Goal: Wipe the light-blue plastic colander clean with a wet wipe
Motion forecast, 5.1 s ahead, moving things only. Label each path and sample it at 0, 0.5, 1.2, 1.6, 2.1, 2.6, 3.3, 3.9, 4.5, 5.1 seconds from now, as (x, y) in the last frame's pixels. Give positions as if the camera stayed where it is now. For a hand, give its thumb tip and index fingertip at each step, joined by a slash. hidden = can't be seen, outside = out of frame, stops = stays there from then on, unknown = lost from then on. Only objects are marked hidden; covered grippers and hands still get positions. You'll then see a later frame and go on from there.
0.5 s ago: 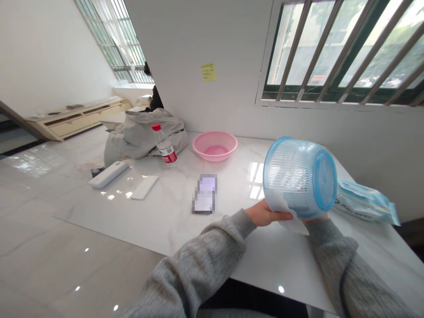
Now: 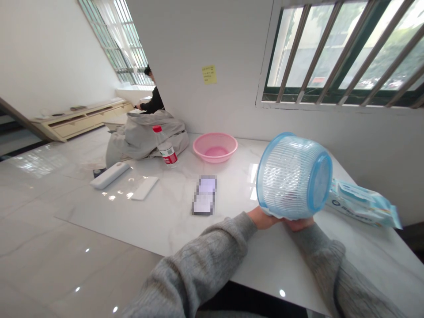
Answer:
light-blue plastic colander: (294, 176) (300, 174) (291, 175) (293, 180) (288, 180) (282, 177) (287, 181) (285, 179) (275, 171) (269, 169)
white wet wipe: (274, 214) (268, 205) (264, 197) (264, 192) (263, 194) (263, 191) (264, 193) (266, 195) (258, 189) (260, 188)
left hand: (292, 220)/(295, 219) (281, 215)/(285, 211) (283, 214)/(285, 197) (273, 210)/(278, 195) (277, 213)/(281, 195) (278, 210)/(280, 192) (276, 212)/(280, 195) (282, 214)/(283, 197) (272, 203)/(274, 186) (272, 200)/(272, 183)

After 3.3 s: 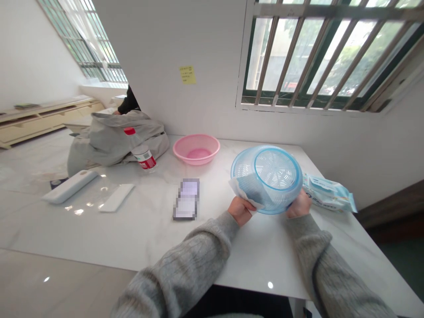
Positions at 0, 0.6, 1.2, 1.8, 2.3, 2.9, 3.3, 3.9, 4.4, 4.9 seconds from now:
light-blue plastic colander: (267, 179) (265, 177) (256, 171) (250, 169) (253, 171) (266, 165) (263, 164) (270, 174) (268, 175) (272, 176)
white wet wipe: (246, 193) (248, 195) (241, 189) (242, 188) (242, 187) (251, 185) (252, 193) (263, 199) (253, 198) (252, 199)
left hand: (258, 210)/(261, 193) (263, 211)/(263, 194) (254, 202)/(255, 185) (254, 199)/(253, 182) (255, 198)/(252, 181) (253, 190)/(250, 183) (251, 194)/(249, 185) (267, 206)/(267, 193) (265, 212)/(264, 196) (263, 212)/(263, 197)
right hand: (298, 183)/(299, 179) (290, 185)/(287, 180) (283, 181)/(276, 177) (253, 194)/(253, 186) (255, 193)/(257, 183) (261, 190)/(266, 183) (262, 190)/(264, 182) (291, 176)/(286, 172) (289, 176)/(285, 172) (295, 176)/(292, 169)

